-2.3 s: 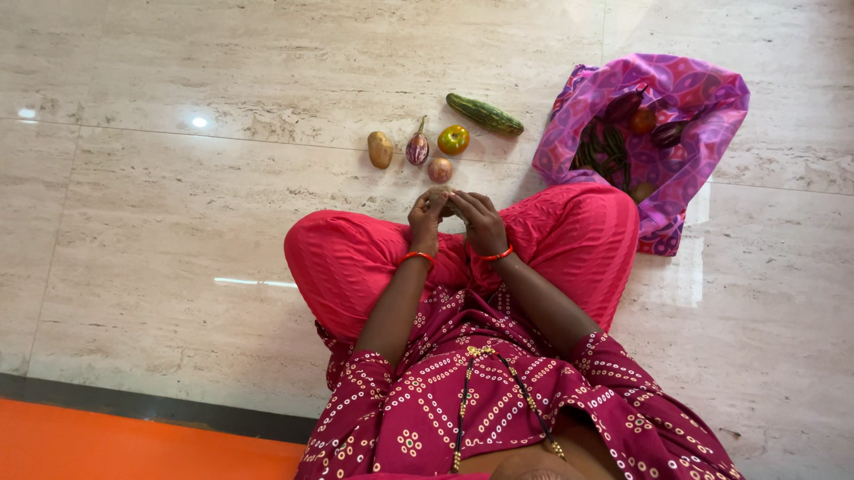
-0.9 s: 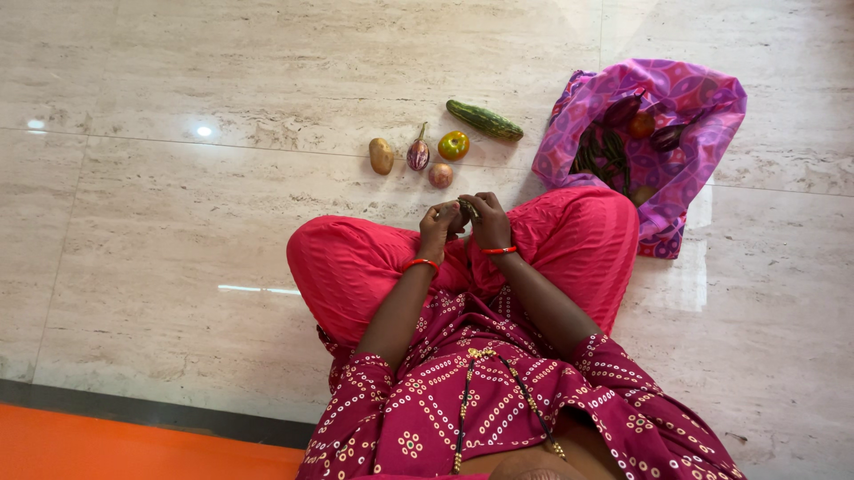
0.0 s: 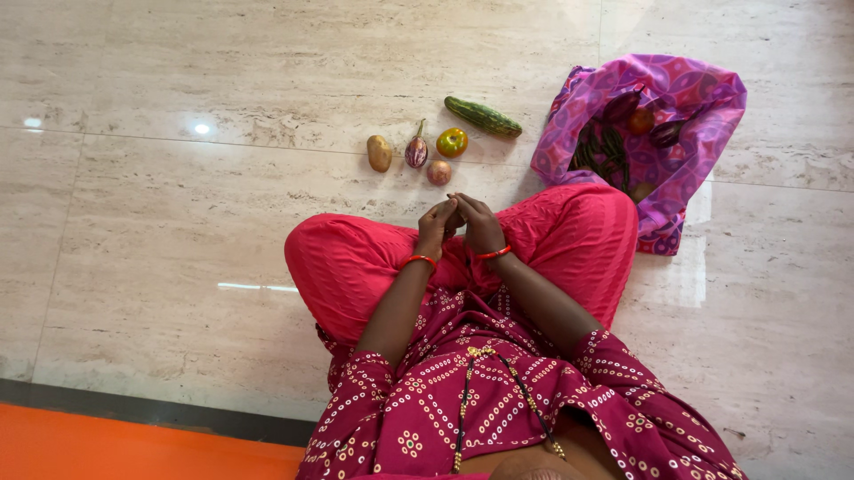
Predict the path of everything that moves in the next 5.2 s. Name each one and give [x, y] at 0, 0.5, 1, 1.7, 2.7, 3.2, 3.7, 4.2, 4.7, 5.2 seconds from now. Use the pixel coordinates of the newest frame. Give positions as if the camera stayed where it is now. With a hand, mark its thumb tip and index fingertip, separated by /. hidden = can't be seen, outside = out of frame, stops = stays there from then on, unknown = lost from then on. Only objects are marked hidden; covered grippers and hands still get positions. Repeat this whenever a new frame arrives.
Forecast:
round brown beetroot with stalks: [452, 213] [456, 208] [437, 202] [461, 206] [454, 209] [460, 207] [462, 209] [454, 207] [451, 207] [456, 214]
left hand: [451, 201]/[454, 206] [440, 198]/[445, 193] [418, 196]/[429, 188] [460, 207]/[456, 195] [441, 209]/[451, 198] [444, 203]/[455, 194] [453, 203]/[462, 213] [453, 206]/[453, 202] stops
right hand: [467, 215]/[453, 195] [469, 204]/[462, 188] [457, 213]/[454, 190] [479, 202]/[472, 187] [468, 199]/[460, 194] [450, 218]/[459, 188] [469, 202]/[467, 201] [463, 204]/[464, 199] [468, 198]/[458, 185] [467, 199]/[457, 191]

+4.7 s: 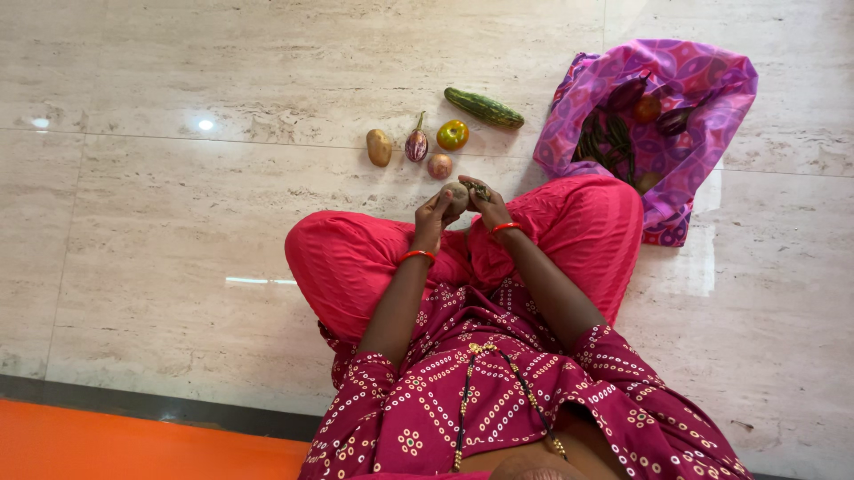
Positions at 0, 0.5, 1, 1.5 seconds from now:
left hand: [447, 193]/[452, 189] [451, 198]/[453, 196] [448, 196]/[448, 188] [467, 202]/[445, 191]

